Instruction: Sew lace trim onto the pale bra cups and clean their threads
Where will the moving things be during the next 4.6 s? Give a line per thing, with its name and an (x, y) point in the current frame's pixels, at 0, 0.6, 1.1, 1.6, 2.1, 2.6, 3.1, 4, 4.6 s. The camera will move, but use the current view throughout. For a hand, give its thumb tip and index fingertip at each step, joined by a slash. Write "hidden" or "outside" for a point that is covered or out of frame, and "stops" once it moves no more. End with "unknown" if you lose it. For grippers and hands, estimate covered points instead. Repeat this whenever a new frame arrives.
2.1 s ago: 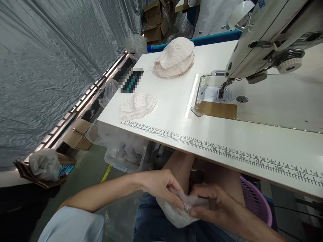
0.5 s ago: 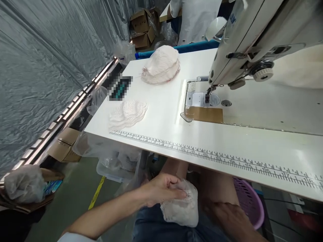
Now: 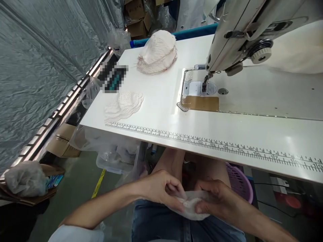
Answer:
bundle of sheer white lace cup pieces: (192, 206) (198, 206) (195, 204) (196, 206) (198, 209) (200, 213) (198, 210) (197, 210) (195, 208)
left hand: (188, 213)/(188, 202) (191, 212)/(192, 200) (191, 204)/(189, 198) (194, 212)/(188, 201) (201, 219)/(194, 206) (202, 214)/(199, 210) (197, 217)/(194, 206) (197, 212)/(192, 211) (195, 209)/(191, 209)
right hand: (189, 206)/(197, 204) (201, 216)/(206, 217) (196, 209)/(202, 216) (202, 211)/(205, 217) (206, 213)/(208, 220) (206, 221)/(210, 224) (203, 213)/(210, 218) (204, 213)/(210, 219) (202, 215)/(207, 220)

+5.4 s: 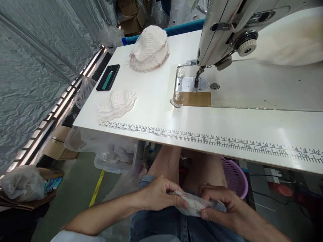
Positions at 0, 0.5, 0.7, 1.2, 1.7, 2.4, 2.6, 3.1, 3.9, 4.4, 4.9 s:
bundle of sheer white lace cup pieces: (193, 204) (191, 207) (191, 206) (191, 204) (190, 203) (189, 202) (187, 202) (186, 200) (185, 188) (207, 188) (202, 195)
left hand: (191, 209)/(190, 205) (190, 208)/(191, 203) (191, 210)/(192, 204) (191, 209)/(192, 203) (187, 212)/(190, 199) (188, 205)/(187, 204) (189, 202)/(182, 203) (190, 202)/(178, 199) (169, 168)/(163, 177) (172, 96)/(177, 80) (211, 199)/(198, 193)
right hand: (197, 211)/(206, 217) (199, 213)/(205, 218) (199, 214)/(203, 216) (198, 211)/(203, 214) (196, 208)/(201, 210) (196, 206)/(199, 206) (193, 206)/(193, 201) (194, 199)/(196, 200) (216, 187)/(220, 198) (230, 180)/(229, 190) unknown

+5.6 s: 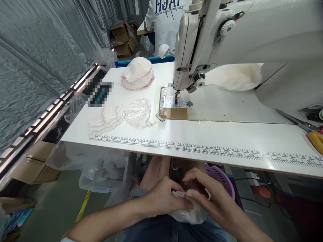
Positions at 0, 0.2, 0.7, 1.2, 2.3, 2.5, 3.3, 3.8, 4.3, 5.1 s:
bundle of sheer white lace cup pieces: (188, 208) (187, 207) (192, 208) (190, 197) (196, 204) (198, 206) (198, 207) (197, 210) (194, 205) (197, 202)
left hand: (196, 208)/(191, 207) (197, 207)/(192, 208) (203, 212)/(192, 209) (196, 198)/(188, 195) (198, 205)/(195, 205) (203, 209)/(199, 209) (202, 207)/(194, 206) (199, 206)/(194, 206) (196, 209)/(190, 202) (195, 199)/(189, 200)
right hand: (186, 187)/(186, 189) (185, 187)/(188, 195) (231, 195)/(224, 195) (195, 200)/(198, 206) (223, 192)/(230, 204) (213, 194)/(213, 202) (224, 211)/(210, 190) (201, 214)/(204, 218) (198, 206)/(206, 214) (204, 210)/(208, 216)

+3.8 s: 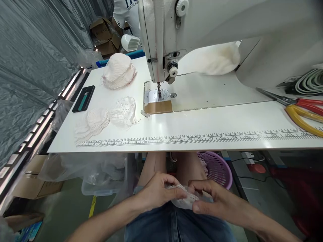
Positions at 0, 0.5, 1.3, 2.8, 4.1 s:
bundle of sheer white lace cup pieces: (187, 198) (184, 194) (186, 191) (189, 195) (140, 143)
left hand: (189, 194)/(185, 195) (184, 198)/(181, 192) (182, 189)/(179, 190) (183, 187)/(174, 187) (149, 117)/(148, 121)
right hand: (190, 202)/(194, 205) (187, 195)/(197, 201) (193, 198)/(198, 202) (205, 204)/(203, 205) (154, 123)/(168, 135)

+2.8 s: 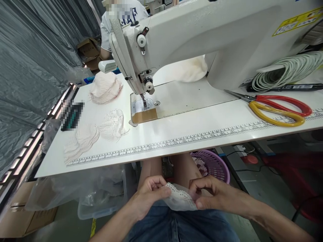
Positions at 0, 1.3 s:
bundle of sheer white lace cup pieces: (180, 198) (127, 153)
left hand: (173, 190)/(167, 192) (133, 128)/(133, 131)
right hand: (193, 204)/(194, 206) (138, 133)/(153, 142)

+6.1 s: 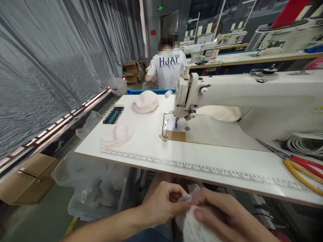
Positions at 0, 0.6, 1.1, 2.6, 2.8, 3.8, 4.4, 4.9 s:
bundle of sheer white lace cup pieces: (194, 218) (185, 218) (175, 220) (174, 222) (177, 222) (176, 231) (175, 229) (180, 234)
left hand: (200, 211)/(191, 207) (182, 222)/(185, 218) (181, 215)/(179, 218) (176, 225)/(173, 223) (177, 224)/(175, 223) (174, 231)/(173, 229) (175, 222)/(170, 225) (172, 230)/(169, 230)

